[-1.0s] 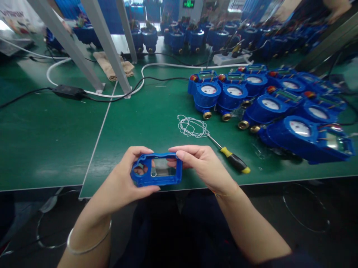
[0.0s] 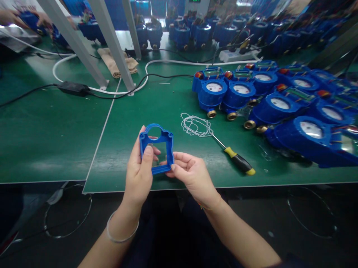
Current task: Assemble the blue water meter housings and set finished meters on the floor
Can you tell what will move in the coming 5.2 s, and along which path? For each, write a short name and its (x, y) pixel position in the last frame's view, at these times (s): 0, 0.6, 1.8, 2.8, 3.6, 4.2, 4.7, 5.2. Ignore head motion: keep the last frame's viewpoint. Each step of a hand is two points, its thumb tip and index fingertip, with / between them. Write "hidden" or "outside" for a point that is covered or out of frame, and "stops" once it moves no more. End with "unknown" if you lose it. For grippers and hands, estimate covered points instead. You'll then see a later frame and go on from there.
blue plastic cover frame with window: (157, 150) (160, 152) hidden (161, 140) outside hidden hidden hidden
blue plastic cover frame with window: hidden hidden outside hidden (29, 123) (35, 121) (39, 120) (39, 120)
blue water meter with brass fittings: (211, 89) (211, 89) (211, 89) (211, 89) (211, 89) (211, 89) (207, 91) (170, 121)
left hand: (148, 147)/(146, 131) (154, 141)/(156, 129) unknown
right hand: (166, 165)/(164, 156) (168, 170)/(158, 162) outside unknown

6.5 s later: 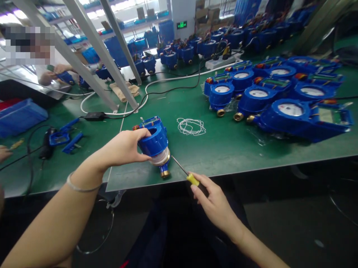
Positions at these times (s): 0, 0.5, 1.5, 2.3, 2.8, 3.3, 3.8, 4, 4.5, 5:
yellow and black screwdriver: (195, 182) (188, 178) (185, 186) (185, 176) (195, 181) (189, 177) (186, 176) (191, 177) (184, 175) (189, 181)
left hand: (150, 158)/(150, 143) (150, 156)/(151, 143) (150, 155)/(151, 143) (152, 155)/(151, 141) (158, 147)/(151, 144) (158, 146)/(151, 145) (159, 146)/(151, 144) stops
right hand: (194, 185)/(188, 173) (184, 178)/(177, 171) (184, 184)/(177, 186) (184, 175)/(176, 170) (196, 185)/(189, 173) (189, 181)/(181, 170) (184, 176)/(178, 170) (193, 180)/(186, 171) (184, 176)/(178, 167) (192, 184)/(186, 172)

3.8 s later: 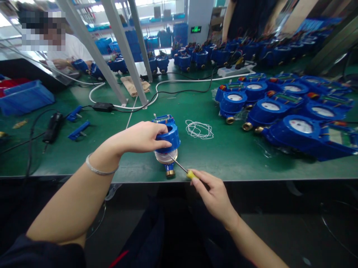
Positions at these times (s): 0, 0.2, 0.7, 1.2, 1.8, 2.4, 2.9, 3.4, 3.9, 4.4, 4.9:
yellow and black screwdriver: (194, 177) (199, 179) (193, 176) (198, 183) (195, 182) (201, 178) (229, 156) stops
left hand: (171, 145)/(163, 141) (171, 144)/(162, 141) (173, 144)/(165, 141) (174, 143)/(163, 141) (175, 142)/(164, 141) (176, 142)/(164, 141) (173, 137)/(165, 138) (172, 132)/(166, 134) (169, 132)/(164, 134) (168, 130)/(163, 133) (168, 130)/(167, 129)
right hand: (192, 177)/(185, 171) (200, 182)/(194, 173) (192, 177)/(186, 167) (199, 185)/(194, 173) (193, 184)/(189, 172) (201, 182)/(197, 168) (174, 161)/(174, 152) (174, 142)/(171, 146) (172, 134)/(172, 140) (173, 140)/(175, 142) (165, 143)/(165, 140)

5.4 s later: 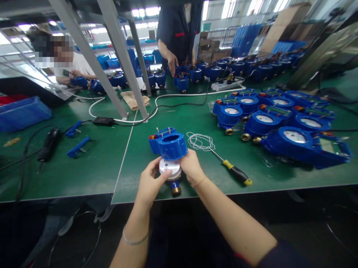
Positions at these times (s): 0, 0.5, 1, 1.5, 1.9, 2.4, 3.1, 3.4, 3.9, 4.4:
blue water meter with brass fittings: (170, 152) (168, 152) (169, 156) (176, 158) (172, 164) (171, 169) (174, 166) stops
scrap of clear plastic film: hidden hidden (119, 174) (138, 170) stops
left hand: (170, 169)/(164, 159) (162, 158)/(164, 160) (133, 168)/(136, 168) (151, 176)/(135, 156) (181, 176)/(166, 158) (178, 182)/(164, 172) (152, 152)/(153, 147) (159, 148)/(153, 144) (172, 165)/(144, 145) (182, 175)/(150, 148)
right hand: (173, 155)/(174, 155) (164, 161)/(163, 158) (181, 142)/(172, 146) (176, 165)/(174, 171) (194, 154)/(188, 153) (175, 158)/(181, 142) (170, 145)/(173, 134) (171, 145)/(172, 133) (171, 152)/(178, 128) (173, 152)/(176, 133)

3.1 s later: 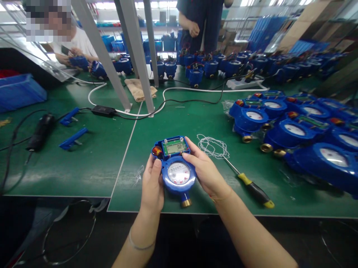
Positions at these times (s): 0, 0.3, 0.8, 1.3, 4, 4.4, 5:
blue plastic cover frame with window: hidden hidden hidden hidden hidden (198, 135) (74, 138)
blue water meter with brass fittings: (177, 168) (177, 168) (176, 168) (178, 168) (88, 113) stops
left hand: (160, 158)/(159, 150) (168, 155)/(159, 146) (184, 179)/(149, 147) (193, 190)/(156, 152) (145, 168)/(139, 156) (149, 180)/(156, 169) (144, 176)/(139, 171)
right hand: (182, 153)/(184, 136) (183, 152)/(183, 136) (183, 161)/(192, 131) (183, 160)/(189, 137) unknown

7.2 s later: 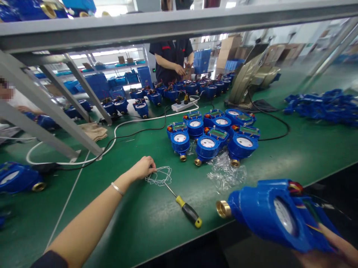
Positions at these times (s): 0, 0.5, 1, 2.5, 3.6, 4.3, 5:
blue water meter with brass fittings: (226, 193) (199, 213) (122, 221) (120, 222) (117, 221) (114, 218) (116, 209)
yellow and black screwdriver: (186, 208) (186, 208) hidden (178, 226) (136, 228) (164, 252) (151, 267)
tangle of white string: (159, 176) (147, 136) stops
left hand: (159, 170)/(154, 169) (147, 151)/(142, 143) (128, 244)/(101, 213) (99, 261)/(107, 255) (92, 239)/(74, 215) (101, 253)/(103, 235) (100, 245)/(102, 223)

